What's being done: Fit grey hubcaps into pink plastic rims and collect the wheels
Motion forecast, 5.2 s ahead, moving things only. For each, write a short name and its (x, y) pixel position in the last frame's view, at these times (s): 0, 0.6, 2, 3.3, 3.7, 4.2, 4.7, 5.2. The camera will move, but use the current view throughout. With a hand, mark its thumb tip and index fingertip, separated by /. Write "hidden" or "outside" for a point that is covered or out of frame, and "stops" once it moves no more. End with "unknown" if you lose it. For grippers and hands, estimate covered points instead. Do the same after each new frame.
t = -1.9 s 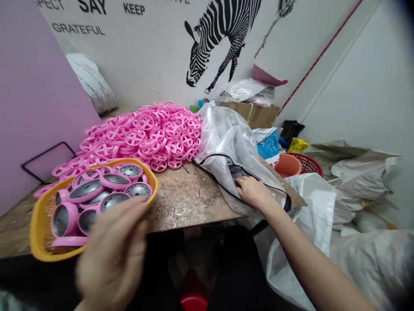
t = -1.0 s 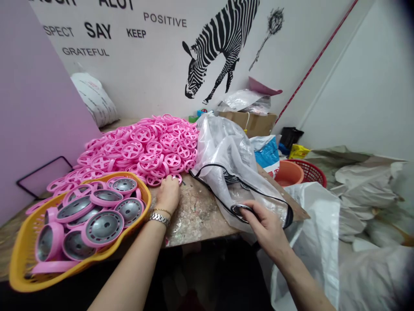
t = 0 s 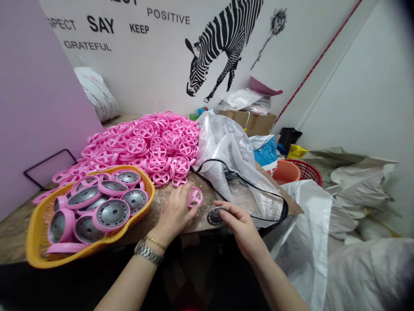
pink plastic rim: (194, 197) (201, 217) (200, 225) hidden hidden hidden hidden hidden
grey hubcap: (216, 216) (202, 216) (200, 226) hidden hidden hidden hidden hidden
pink plastic rim: (179, 181) (179, 181) (179, 181) (179, 181) (178, 183) (177, 212) (190, 215) (191, 216)
left hand: (196, 202)/(192, 184) (203, 223)/(199, 210) (197, 229)/(199, 213) unknown
right hand: (219, 211)/(214, 209) (204, 212)/(205, 207) (202, 226)/(200, 225) (194, 213)/(188, 209) (181, 190)/(180, 188) (185, 211)/(188, 216) (237, 180)/(233, 178) (236, 176)/(235, 176)

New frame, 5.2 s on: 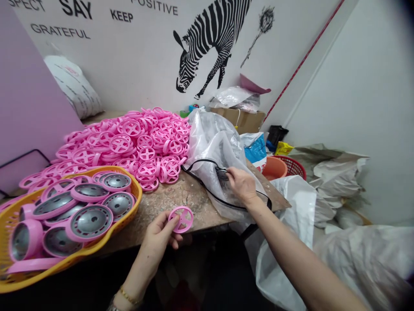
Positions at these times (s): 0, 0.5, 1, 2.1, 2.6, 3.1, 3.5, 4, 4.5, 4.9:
pink plastic rim: (181, 219) (187, 217) (190, 222) (191, 229) (118, 195) hidden hidden hidden hidden hidden
grey hubcap: (224, 175) (220, 188) (192, 221) (193, 228) (122, 194) hidden hidden hidden hidden hidden
pink plastic rim: hidden hidden hidden hidden hidden hidden (166, 179) (166, 183) (182, 214) (184, 215)
left hand: (183, 217)/(180, 221) (189, 216)/(184, 219) (191, 222)/(190, 219) (190, 233)/(193, 216) (123, 199)/(115, 173) (79, 180)/(75, 185) (113, 199)/(119, 187) (163, 212)/(165, 208) (185, 216)/(180, 218) (186, 217)/(181, 219)
right hand: (227, 175)/(226, 174) (226, 184)/(224, 181) (197, 217)/(198, 212) (196, 218)/(194, 224) (187, 215)/(183, 207) (181, 208)/(174, 204) (163, 180)/(169, 175) (169, 183)/(172, 186) (217, 193)/(212, 194) (221, 180)/(225, 179)

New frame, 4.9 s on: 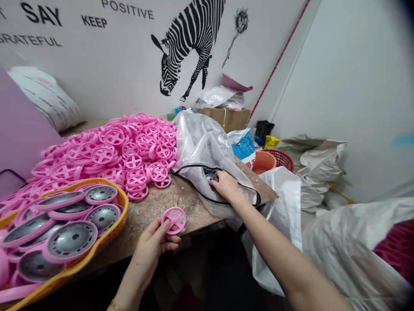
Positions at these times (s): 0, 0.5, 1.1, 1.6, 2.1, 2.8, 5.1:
pink plastic rim: (173, 220) (180, 221) (189, 230) (188, 230) (190, 233) (187, 231) (22, 273)
grey hubcap: (213, 177) (206, 200) (192, 223) (190, 230) (191, 237) (187, 232) (24, 272)
left hand: (175, 222)/(171, 225) (181, 221)/(179, 224) (177, 238)/(186, 225) (190, 231)/(188, 226) (188, 236)/(191, 233) (186, 242)/(181, 218) (28, 263)/outside
right hand: (210, 181)/(214, 179) (210, 197)/(216, 200) (195, 219)/(201, 223) (191, 226)/(195, 217) (193, 232)/(191, 234) (184, 235)/(186, 233) (139, 212)/(138, 205)

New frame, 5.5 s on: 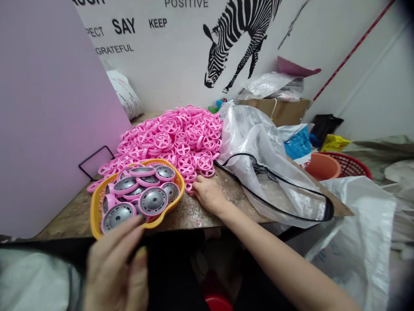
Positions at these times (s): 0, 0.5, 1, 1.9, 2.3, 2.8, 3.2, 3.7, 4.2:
pink plastic rim: (191, 187) (214, 219) (224, 219) (240, 221) (239, 221) (237, 219) (234, 221) (240, 226) (232, 229)
grey hubcap: hidden hidden (262, 176) (250, 212) (261, 207) (237, 217) (234, 221) (240, 228) (232, 230)
left hand: (148, 246)/(145, 225) (213, 210)/(214, 211) (226, 215)/(222, 214) (240, 217)/(237, 217) (238, 222)/(236, 218) (232, 218)/(231, 205) (235, 221)/(228, 207) (240, 229)/(239, 216) (236, 237)/(229, 214)
right hand: (191, 190)/(193, 191) (218, 229)/(219, 228) (259, 179)/(260, 178) (265, 215)/(249, 211) (269, 211)/(262, 208) (252, 227)/(238, 216) (247, 232)/(240, 213) (244, 229)/(244, 224) (236, 226)/(236, 227)

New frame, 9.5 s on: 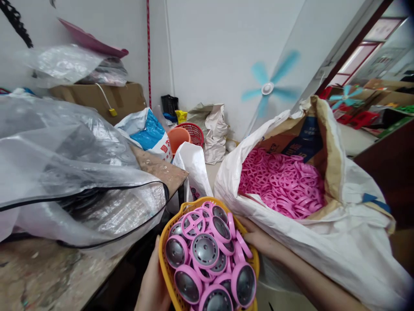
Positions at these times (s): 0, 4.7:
left hand: (165, 233)/(182, 229) (178, 145)/(178, 146)

